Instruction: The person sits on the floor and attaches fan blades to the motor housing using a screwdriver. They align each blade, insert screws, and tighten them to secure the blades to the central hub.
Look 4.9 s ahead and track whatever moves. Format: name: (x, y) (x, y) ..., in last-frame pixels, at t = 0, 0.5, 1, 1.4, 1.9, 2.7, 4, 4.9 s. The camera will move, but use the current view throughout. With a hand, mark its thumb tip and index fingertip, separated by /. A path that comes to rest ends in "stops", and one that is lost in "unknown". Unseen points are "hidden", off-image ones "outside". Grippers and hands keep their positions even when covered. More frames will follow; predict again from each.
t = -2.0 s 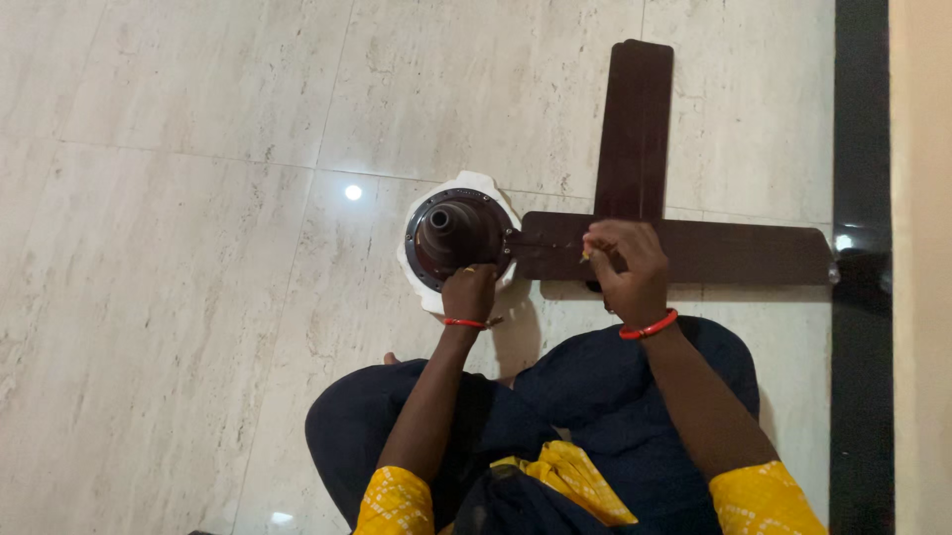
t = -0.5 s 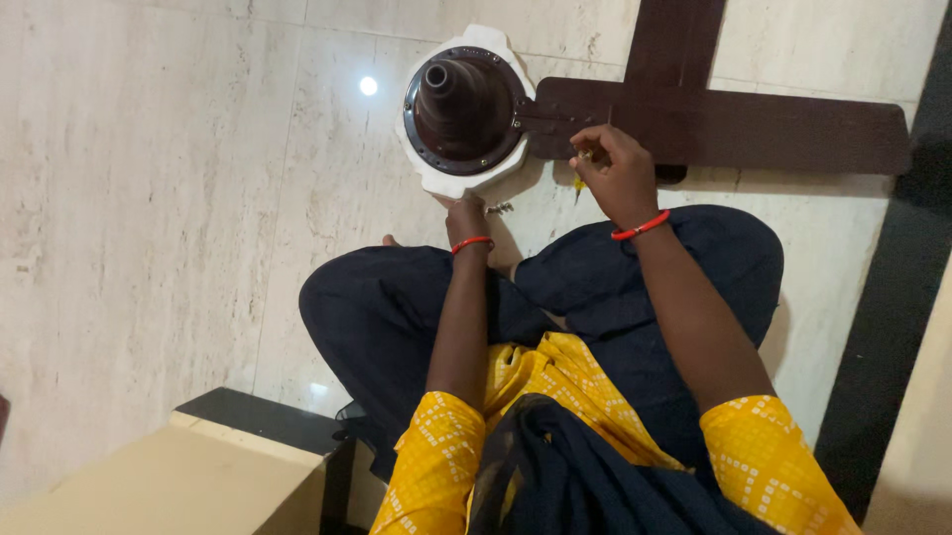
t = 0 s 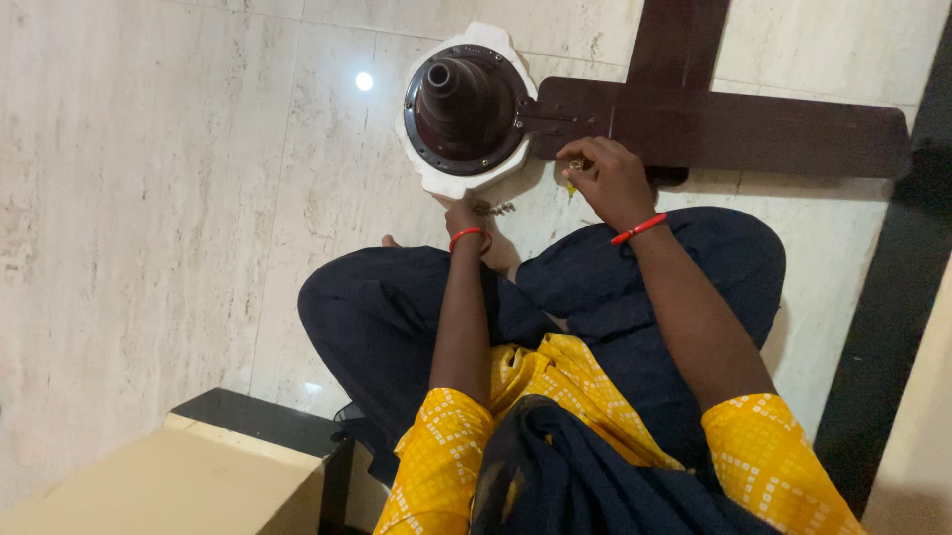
yellow screwdriver: (573, 180) (574, 169) (545, 129) (533, 125) (532, 124) (516, 134) stops
left hand: (481, 213)/(485, 205) (489, 203)/(487, 177) (462, 169)/(466, 158) (483, 158)/(487, 147) (477, 150)/(480, 142) (499, 152)/(497, 121) (522, 145)/(512, 122) (518, 143)/(527, 122)
right hand: (563, 173)/(563, 156) (578, 151)/(592, 146) (557, 119)/(560, 106) (540, 123)/(544, 110) (534, 128)/(540, 111) (515, 145)/(512, 121) (521, 134)/(534, 121) (516, 135)/(527, 121)

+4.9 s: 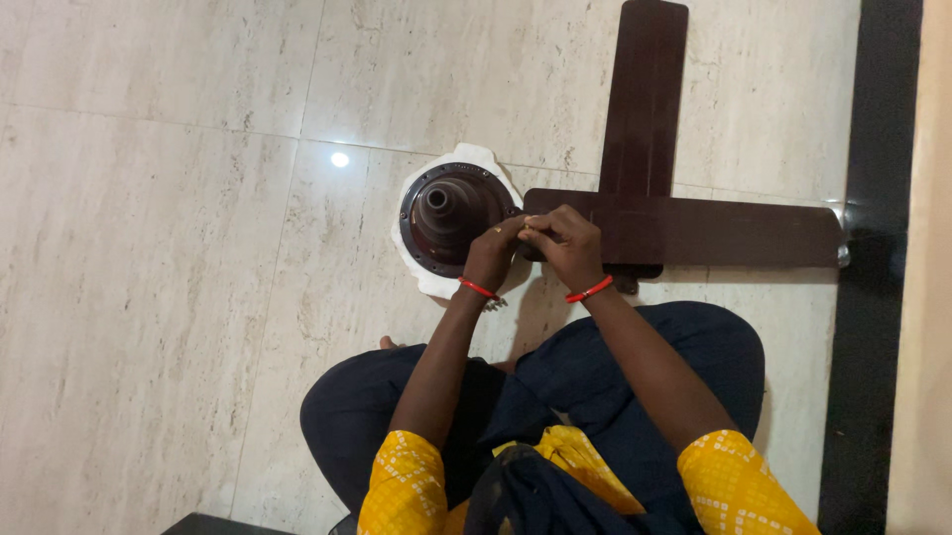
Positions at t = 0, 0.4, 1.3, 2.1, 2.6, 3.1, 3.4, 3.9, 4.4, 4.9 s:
left hand: (520, 236)/(528, 218) (521, 231)/(517, 212) (523, 229)/(515, 203) (518, 229)/(512, 209) (518, 231)/(508, 217) (513, 229)/(512, 210) (522, 229)/(508, 209) (520, 232)/(521, 214) (521, 233)/(519, 212) (516, 235)/(508, 218)
right hand: (522, 234)/(532, 221) (523, 230)/(523, 211) (521, 225)/(515, 207) (514, 234)/(512, 218) (514, 232)/(511, 212) (512, 230)/(506, 207) (515, 232)/(508, 220) (518, 224)/(524, 216) (518, 227)/(514, 209) (509, 233)/(505, 210)

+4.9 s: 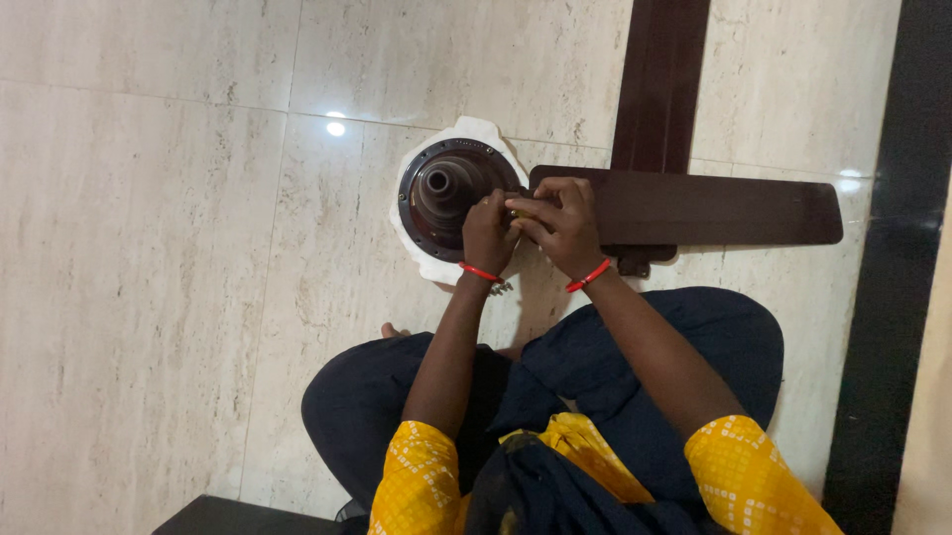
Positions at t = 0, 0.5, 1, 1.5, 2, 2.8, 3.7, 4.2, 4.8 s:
left hand: (522, 220)/(514, 202) (518, 211)/(521, 191) (522, 208)/(523, 190) (524, 208)/(524, 196) (523, 209)/(526, 184) (525, 214)/(519, 182) (520, 215)/(512, 194) (524, 219)/(523, 195) (523, 219)/(527, 194)
right hand: (515, 223)/(512, 199) (526, 214)/(521, 195) (533, 203)/(522, 190) (533, 209)/(518, 191) (527, 212)/(525, 197) (537, 208)/(528, 187) (534, 213)/(514, 193) (527, 215)/(516, 201) (524, 220)/(526, 208)

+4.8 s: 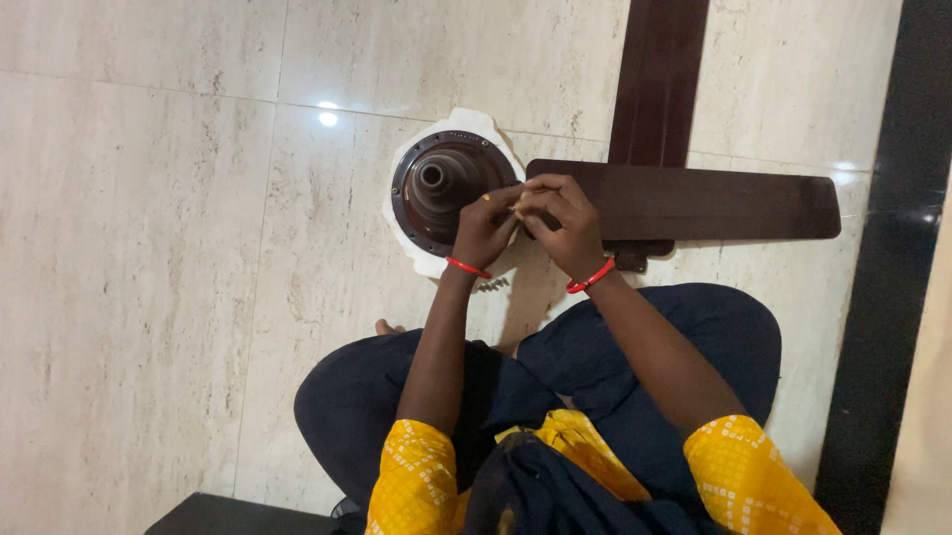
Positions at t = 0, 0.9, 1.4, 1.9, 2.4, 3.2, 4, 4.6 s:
yellow screwdriver: (518, 213) (640, 204) (677, 267) (663, 257) (646, 270) (644, 269) (631, 274) (726, 297)
left hand: (522, 213)/(525, 187) (520, 227)/(532, 219) (502, 252)/(510, 233) (482, 279)/(482, 275) (494, 273)/(492, 282) (493, 273)/(495, 273) (501, 284)/(506, 276) (553, 264)/(575, 224)
right hand: (522, 214)/(525, 202) (673, 194)/(693, 188) (722, 256)/(740, 253) (692, 245)/(711, 238) (674, 252)/(688, 245) (674, 253)/(689, 246) (656, 258)/(669, 250) (782, 252)/(776, 238)

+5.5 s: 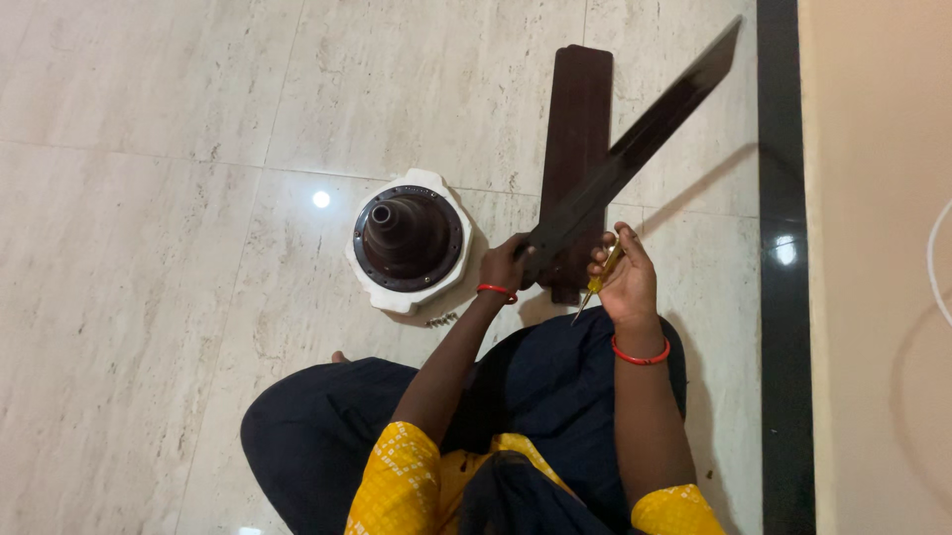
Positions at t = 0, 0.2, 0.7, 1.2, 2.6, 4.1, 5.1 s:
yellow screwdriver: (598, 276) (596, 278) (592, 283) (590, 281) hidden (503, 220) (515, 227)
dark brown fan blade: (631, 152) (595, 138) (579, 169) (580, 160) (564, 165) stops
brown fan motor housing in white foam base: (408, 238) (408, 238) (408, 238) (408, 238) (415, 251) (420, 234) (422, 222)
left hand: (530, 249)/(527, 237) (538, 244)/(531, 234) (551, 244)/(550, 238) (556, 259)/(538, 239) (396, 283)/(393, 296) (392, 249)/(348, 261) (405, 256)/(383, 250)
right hand: (626, 233)/(620, 230) (622, 235)/(617, 232) (615, 239)/(608, 234) (614, 238)/(603, 234) (476, 214)/(467, 184) (503, 225)/(486, 199) (496, 246)/(499, 218)

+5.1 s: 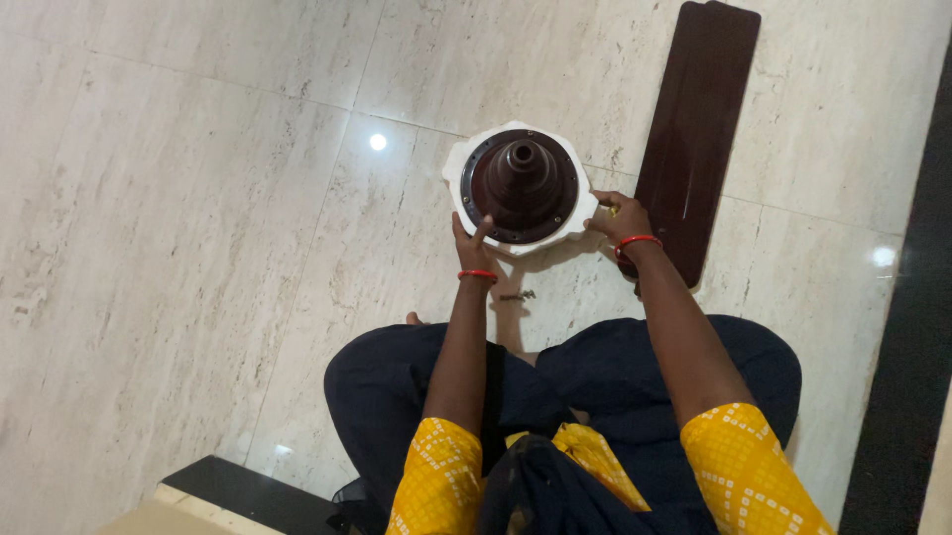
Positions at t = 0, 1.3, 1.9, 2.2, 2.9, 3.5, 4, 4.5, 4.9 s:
yellow screwdriver: (611, 210) hidden hidden hidden hidden hidden hidden (614, 284) (634, 271)
dark brown fan blade: (699, 144) (714, 139) (680, 154) (670, 160) (691, 153) (745, 214) (706, 206) (670, 210) (722, 239)
left hand: (488, 220)/(462, 209) (540, 265)/(512, 242) (541, 269)/(526, 249) (570, 297)/(564, 252) (571, 285)/(577, 255) (578, 287)/(586, 264) (564, 277)/(559, 262) (540, 250)/(548, 246) (521, 224)/(542, 223)
right hand: (587, 226)/(594, 197) (645, 221)/(715, 195) (635, 209)/(659, 204) (630, 205)/(636, 212) (599, 228)/(597, 229) (624, 241)/(630, 258) (622, 232)/(621, 221) (651, 222)/(650, 231) (677, 227)/(663, 233)

